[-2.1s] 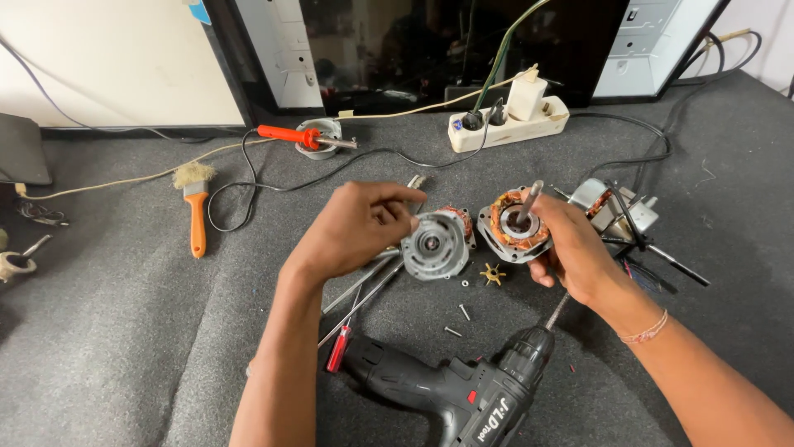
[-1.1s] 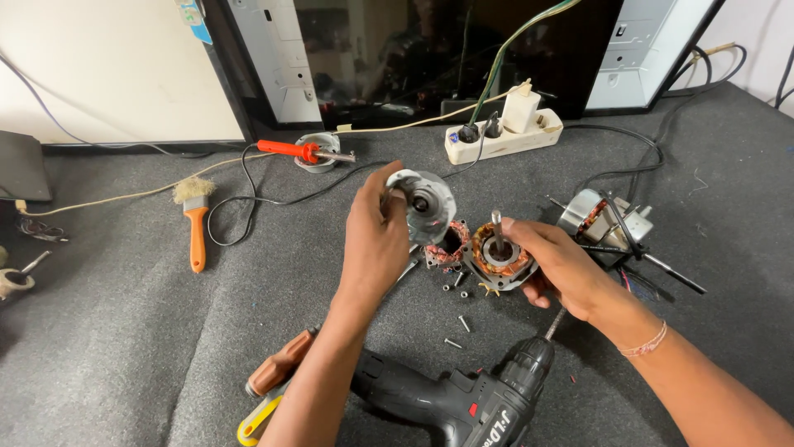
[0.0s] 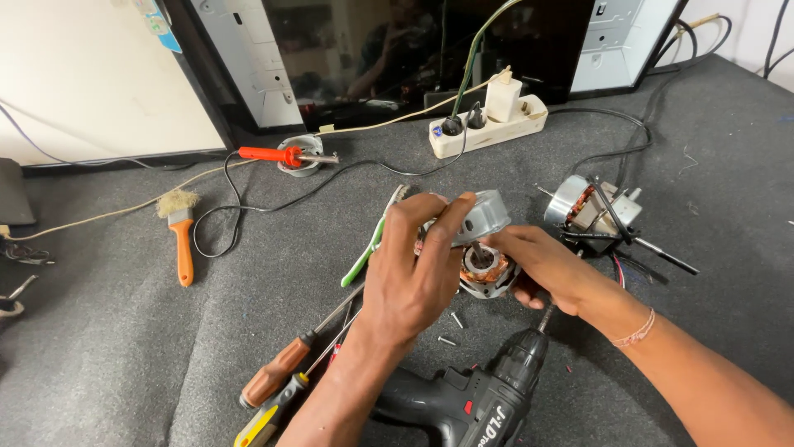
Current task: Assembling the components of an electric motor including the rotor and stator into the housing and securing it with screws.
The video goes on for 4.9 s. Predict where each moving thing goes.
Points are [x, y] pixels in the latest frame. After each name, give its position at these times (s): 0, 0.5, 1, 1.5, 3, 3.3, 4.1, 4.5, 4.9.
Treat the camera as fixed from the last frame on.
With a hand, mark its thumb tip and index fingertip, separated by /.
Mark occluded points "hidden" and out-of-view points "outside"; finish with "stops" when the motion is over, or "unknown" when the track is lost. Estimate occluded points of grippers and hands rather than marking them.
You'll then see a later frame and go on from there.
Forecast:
silver motor end cover with side rod: [479, 217] [486, 220] [492, 218] [492, 217] [519, 207] [492, 196] [488, 203] [487, 205] [486, 209]
motor body with copper stator and rotor shaft: [485, 268] [495, 268] [493, 256] [490, 254] [484, 238] [473, 233] stops
left hand: [441, 223]/[472, 192] [473, 244]/[505, 220] [472, 226]/[459, 193] [463, 217]/[456, 199] [482, 281]/[472, 203] [474, 268]/[466, 213] [480, 265]/[467, 199] [477, 269]/[469, 200] [477, 269]/[463, 203]
right hand: [487, 238]/[490, 262] [493, 217]/[488, 251] [500, 208]/[486, 238] [499, 212]/[486, 238] [528, 232]/[484, 221] [529, 226]/[486, 220] [517, 238]/[500, 181] [515, 235]/[500, 174] [517, 232]/[494, 184]

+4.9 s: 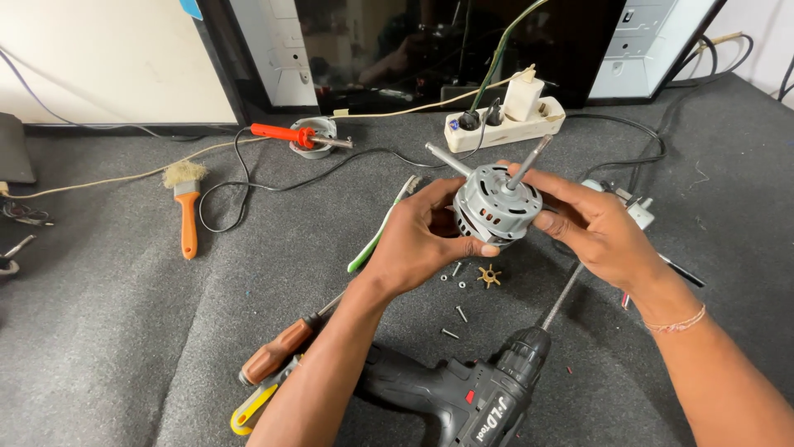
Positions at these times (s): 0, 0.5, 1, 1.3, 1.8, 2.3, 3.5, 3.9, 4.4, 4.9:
silver motor end cover with side rod: [502, 199] [504, 197] [503, 196] [504, 193] [508, 198] [505, 195] [509, 204] [507, 215] [507, 215] [506, 206]
right hand: [532, 224]/[512, 174] [525, 236]/[515, 173] [515, 226]/[517, 169] [521, 219]/[522, 169] [519, 228]/[527, 186] [516, 232]/[528, 190] [507, 253]/[527, 201] [509, 255]/[503, 183] [503, 257]/[496, 189] [508, 232]/[498, 179]

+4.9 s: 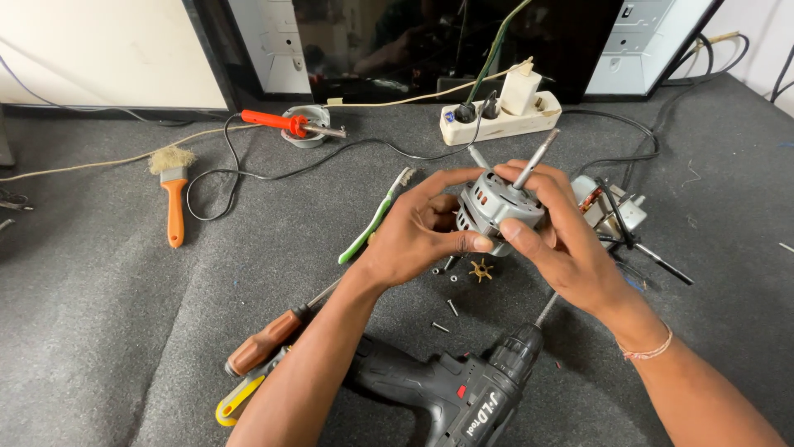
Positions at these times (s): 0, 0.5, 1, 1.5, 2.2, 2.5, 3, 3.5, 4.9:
silver motor end cover with side rod: [506, 202] [495, 184] [502, 189] [506, 201] [495, 200] [491, 198] [468, 235] [484, 253] [506, 197]
motor body with copper stator and rotor shaft: [485, 223] [487, 213] [493, 217] [494, 232] [459, 196] [460, 194] [463, 201] [485, 221] [513, 231]
left hand: [486, 249]/[484, 175] [479, 215]/[463, 172] [490, 258]/[470, 178] [489, 273]/[490, 190] [432, 170]/[468, 199] [429, 165]/[473, 197] [454, 165]/[463, 211] [480, 191]/[453, 217] [490, 262]/[482, 187]
right hand: [507, 228]/[499, 174] [467, 257]/[513, 163] [478, 235]/[520, 174] [482, 251]/[518, 184] [484, 258]/[499, 175] [503, 229]/[492, 175] [517, 195]/[485, 187] [511, 199]/[484, 205] [541, 253]/[523, 155]

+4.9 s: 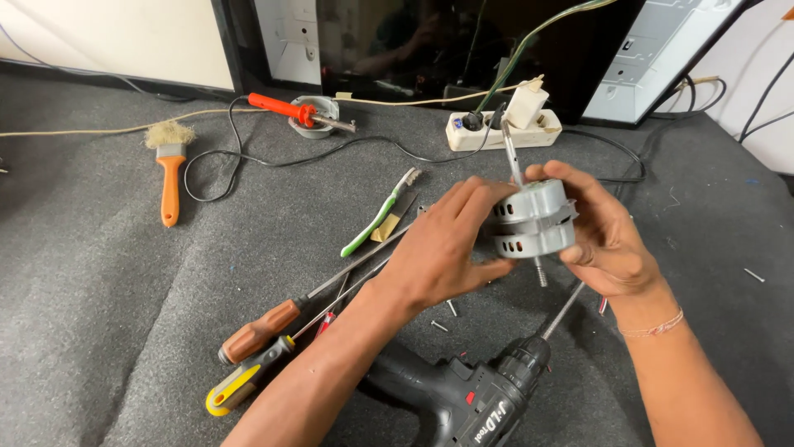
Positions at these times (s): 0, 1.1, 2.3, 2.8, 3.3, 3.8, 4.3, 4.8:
silver motor end cover with side rod: [530, 202] [550, 174] [534, 218] [533, 220] [534, 227] [530, 228] [530, 229] [535, 221]
motor body with copper stator and rotor shaft: [533, 236] [541, 199] [507, 222] [511, 226] stops
left hand: [508, 264]/[510, 190] [466, 218]/[465, 205] [481, 240]/[472, 243] [505, 210]/[525, 196] [520, 216]/[529, 215] [524, 217]/[533, 214] [526, 210]/[537, 207] [521, 207]/[522, 198]
right hand: [561, 259]/[547, 163] [521, 212]/[548, 161] [492, 240]/[507, 184] [490, 242]/[509, 188] [491, 243]/[510, 182] [489, 248]/[510, 190] [490, 253]/[508, 188] [500, 252]/[522, 188]

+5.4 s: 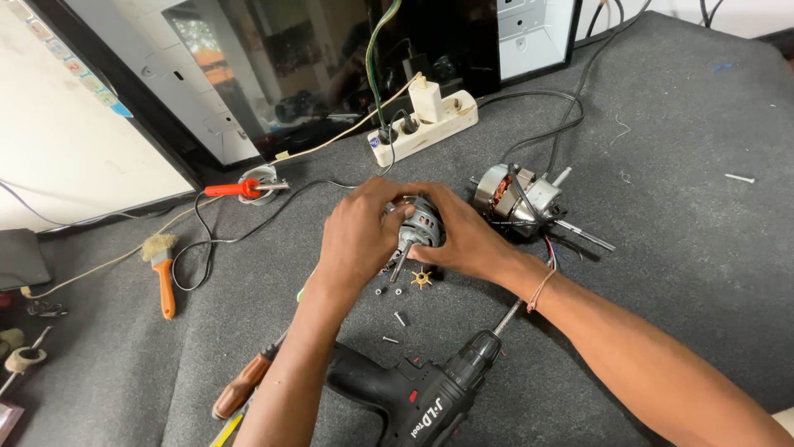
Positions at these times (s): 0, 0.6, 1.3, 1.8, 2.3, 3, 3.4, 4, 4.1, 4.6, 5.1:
silver motor end cover with side rod: [431, 217] [432, 223] [420, 233] [421, 228] [420, 224] [422, 229] [423, 226] [422, 227] [423, 228] stops
motor body with copper stator and rotor shaft: [417, 228] [419, 230] [409, 252] [411, 248] stops
left hand: [405, 210]/[410, 197] [411, 214]/[402, 216] stops
right hand: [412, 253]/[405, 190] [413, 258]/[404, 195] [407, 289]/[408, 189] [385, 312]/[398, 310] [403, 319]/[407, 319] [419, 206]/[418, 202] [422, 206]/[417, 205] stops

